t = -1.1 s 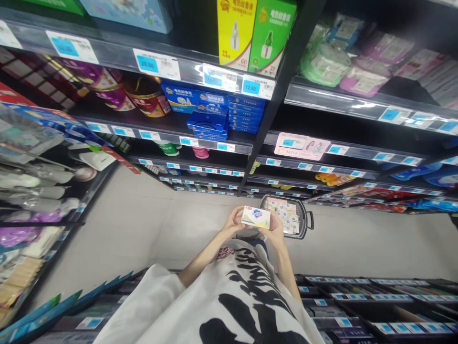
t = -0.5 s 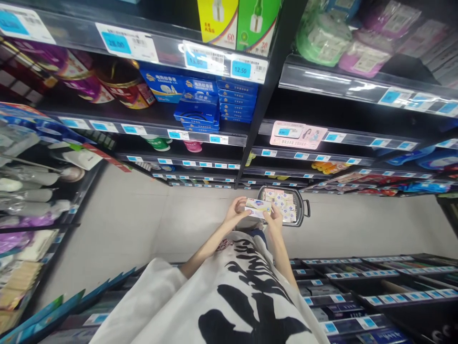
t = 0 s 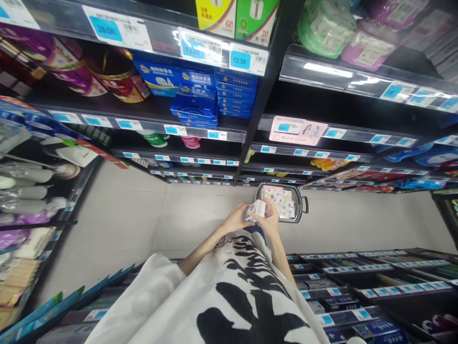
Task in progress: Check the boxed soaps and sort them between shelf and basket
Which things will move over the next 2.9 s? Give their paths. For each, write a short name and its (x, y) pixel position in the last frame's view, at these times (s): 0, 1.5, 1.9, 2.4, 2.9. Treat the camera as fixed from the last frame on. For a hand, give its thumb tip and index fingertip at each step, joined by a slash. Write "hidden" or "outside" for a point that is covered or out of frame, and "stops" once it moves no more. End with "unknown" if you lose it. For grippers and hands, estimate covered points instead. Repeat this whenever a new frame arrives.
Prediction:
white and yellow soap box: (256, 210) (246, 206) (244, 206) (249, 207) (264, 213)
left hand: (255, 225)/(254, 207) (248, 215)/(247, 199) (246, 217)/(244, 201) (254, 220)/(251, 197) (258, 223)/(261, 202)
right hand: (253, 214)/(263, 198) (250, 220)/(257, 204) (249, 219)/(256, 204) (260, 210)/(251, 203) (276, 209)/(259, 207)

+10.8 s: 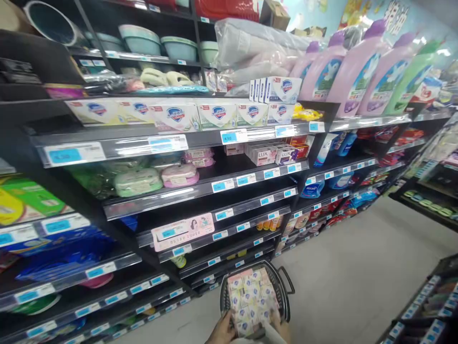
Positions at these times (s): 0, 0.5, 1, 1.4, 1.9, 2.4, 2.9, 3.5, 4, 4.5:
white and yellow soap box: hidden (248, 293) (246, 298) (239, 299) (254, 308) (280, 316) (281, 326) (276, 319) (270, 313) (260, 307)

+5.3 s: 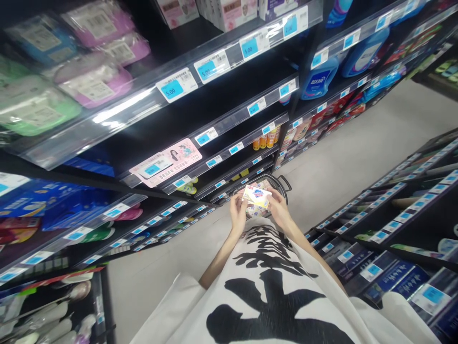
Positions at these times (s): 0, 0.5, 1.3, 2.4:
right hand: (267, 196)/(267, 190) (267, 196)/(267, 191) (266, 198)/(268, 190) (260, 203)/(261, 196)

